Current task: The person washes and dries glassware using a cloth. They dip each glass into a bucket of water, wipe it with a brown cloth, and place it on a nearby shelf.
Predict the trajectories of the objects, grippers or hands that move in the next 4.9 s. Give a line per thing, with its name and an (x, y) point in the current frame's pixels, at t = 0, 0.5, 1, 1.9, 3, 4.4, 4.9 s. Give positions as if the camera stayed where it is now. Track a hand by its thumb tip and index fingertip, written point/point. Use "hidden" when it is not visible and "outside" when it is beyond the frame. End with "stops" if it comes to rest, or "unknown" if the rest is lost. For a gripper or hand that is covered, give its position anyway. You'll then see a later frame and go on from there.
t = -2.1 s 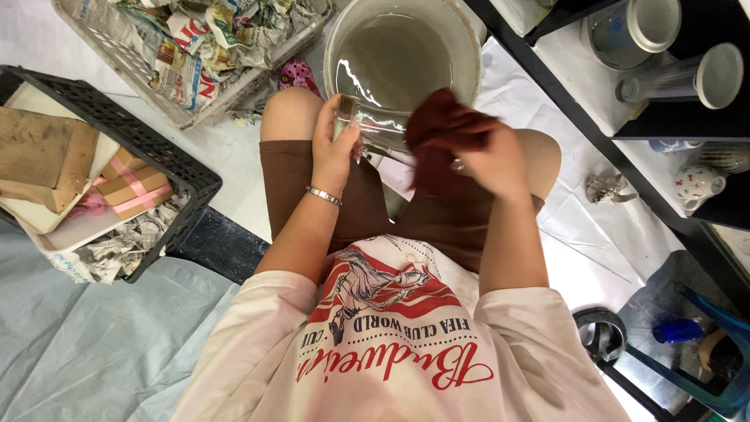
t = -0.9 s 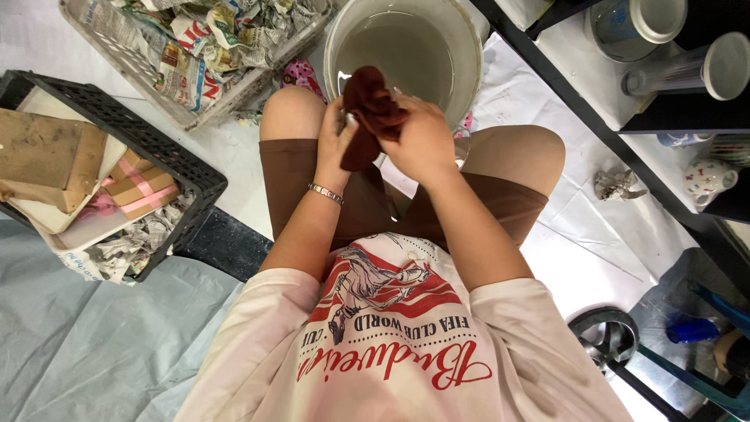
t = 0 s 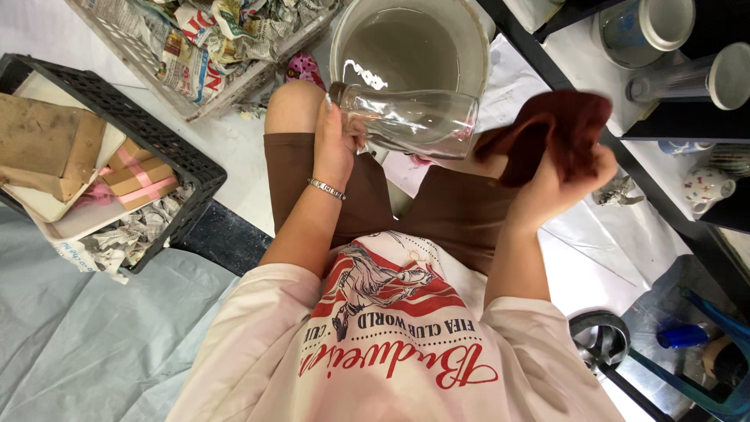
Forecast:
dark brown cloth: (551, 132) (397, 141) (369, 145) (369, 160) (398, 147) (393, 149) (389, 149)
left hand: (326, 105)/(347, 93) (319, 105)/(352, 94) (327, 108)/(353, 98) (340, 111)/(366, 104) (410, 121)/(415, 114) (411, 109)/(413, 105) (406, 109)/(408, 105)
right hand: (545, 143)/(584, 148) (421, 145)/(426, 116) (393, 144)/(390, 130) (436, 169)/(521, 75) unknown

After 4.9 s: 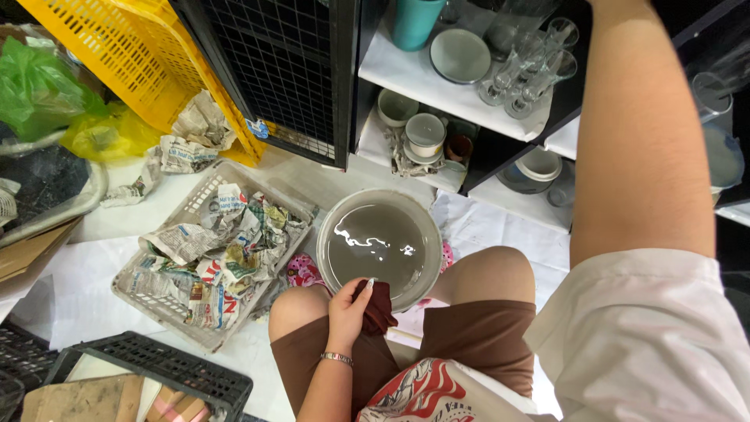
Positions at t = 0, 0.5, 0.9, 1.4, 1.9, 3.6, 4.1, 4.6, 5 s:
dark brown cloth: (377, 307) (374, 311) (376, 315) (393, 301) (509, 240) (649, 168) stops
small clear drinking glass: hidden hidden hidden hidden hidden hidden hidden outside (587, 320)
left hand: (369, 288)/(370, 282) (367, 297)/(368, 290) (365, 304)/(369, 293) (365, 310)/(376, 297) (364, 312)/(372, 303) (354, 310)/(361, 302) (351, 309)/(359, 300) (352, 306)/(360, 299) (318, 317)/(320, 303)

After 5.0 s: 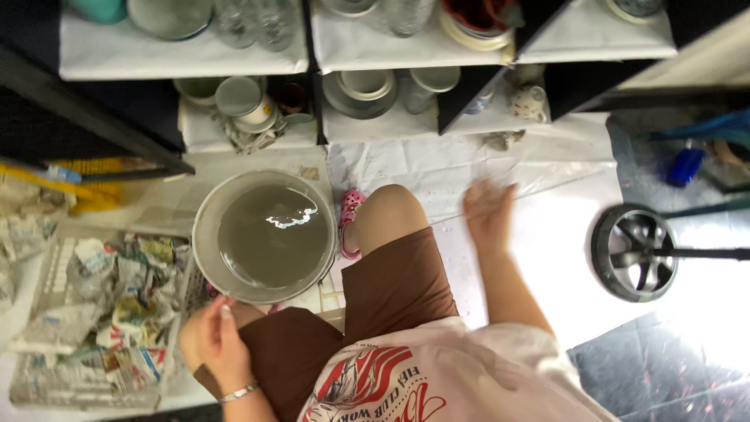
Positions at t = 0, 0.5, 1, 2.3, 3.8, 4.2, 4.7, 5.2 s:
small clear drinking glass: (486, 193) (291, 248) (295, 249) (304, 245) (305, 237) (307, 241) (320, 234) (303, 228)
left hand: (230, 307)/(228, 294) (237, 316)/(231, 307) (225, 334)/(217, 334) stops
right hand: (514, 185)/(491, 180) (308, 231)/(280, 234) (296, 264)/(288, 239) (315, 268)/(304, 239) (301, 251)/(317, 256) (310, 255)/(316, 249) (330, 250)/(333, 245) (300, 240)/(306, 235)

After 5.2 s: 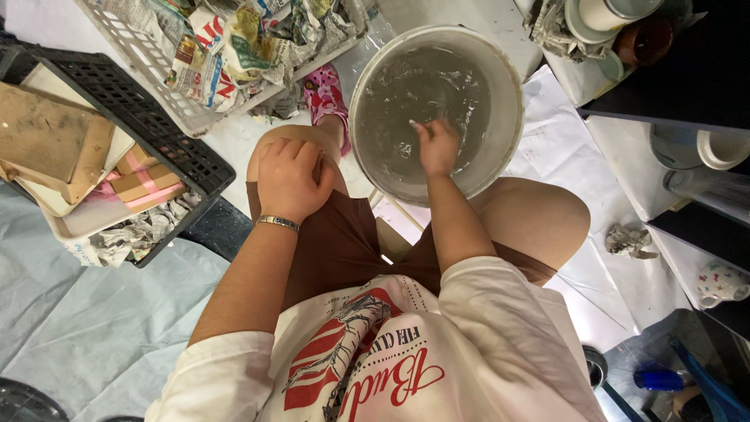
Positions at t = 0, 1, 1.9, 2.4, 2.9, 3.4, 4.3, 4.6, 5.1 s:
small clear drinking glass: (431, 121) (434, 124) (437, 124) (416, 122) (427, 136) (435, 119) (433, 126) (428, 132) (439, 128)
right hand: (417, 127)/(426, 128) (425, 128)/(432, 131) (429, 134)/(434, 132) (403, 140)/(408, 139) (422, 152)/(422, 148) (428, 131)/(433, 131) (432, 142)/(448, 115) (420, 160)/(420, 140) (438, 147)/(442, 133)

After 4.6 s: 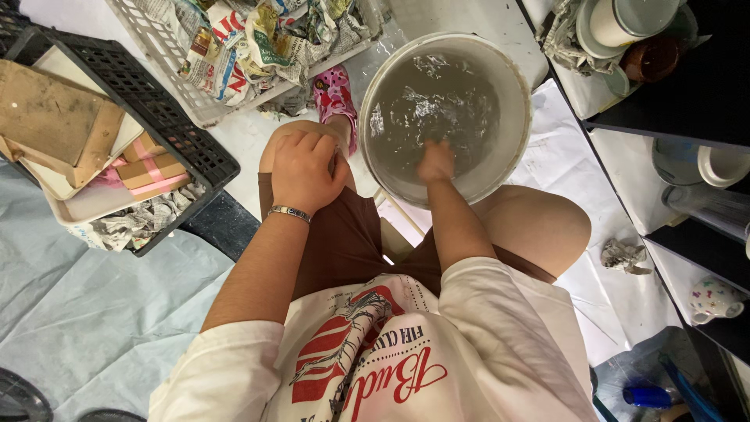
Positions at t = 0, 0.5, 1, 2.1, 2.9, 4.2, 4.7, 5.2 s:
small clear drinking glass: (434, 136) (444, 132) (419, 139) (415, 131) (430, 143) (426, 123) (421, 163) (423, 166)
left hand: (340, 156)/(333, 151) (339, 158)/(331, 152) (340, 157)/(332, 152) (343, 157)/(336, 151) (345, 154)/(341, 145) (382, 173)/(362, 128) (410, 200)/(416, 152) (410, 190)/(408, 156)
right hand: (424, 163)/(425, 144) (442, 151)/(447, 137) (412, 142)/(421, 127) (438, 134)/(436, 114) (418, 165)/(420, 148) (463, 126)/(436, 107) (450, 131)/(422, 118) (488, 122)/(487, 127)

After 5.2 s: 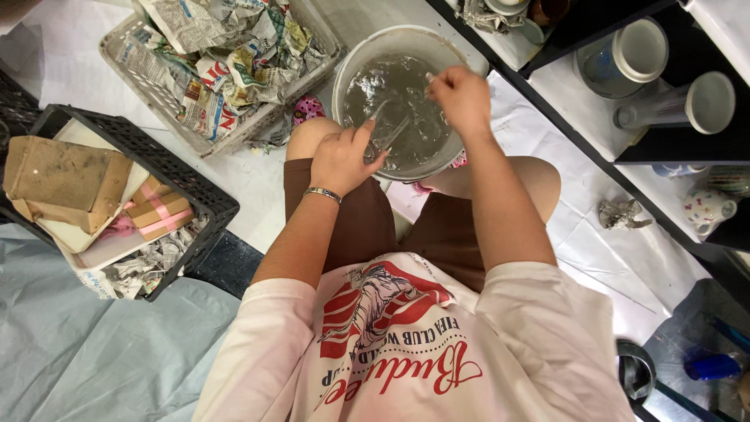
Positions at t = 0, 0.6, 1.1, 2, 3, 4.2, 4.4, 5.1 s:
dark brown cloth: hidden hidden hidden outside outside outside outside (614, 252)
small clear drinking glass: (387, 127) (386, 130) (390, 129) (384, 128) (387, 127) (386, 131) (389, 128) (401, 119)
left hand: (383, 153)/(371, 120) (384, 153)/(372, 121) (388, 146)/(375, 114) (383, 141)/(373, 109) (383, 145)/(375, 113) (384, 147)/(374, 116) (385, 147)/(375, 116) (404, 135)/(392, 110)
right hand: (430, 81)/(432, 88) (478, 51)/(481, 54) (429, 133)/(441, 93) outside outside outside outside (730, 246)/(694, 242)

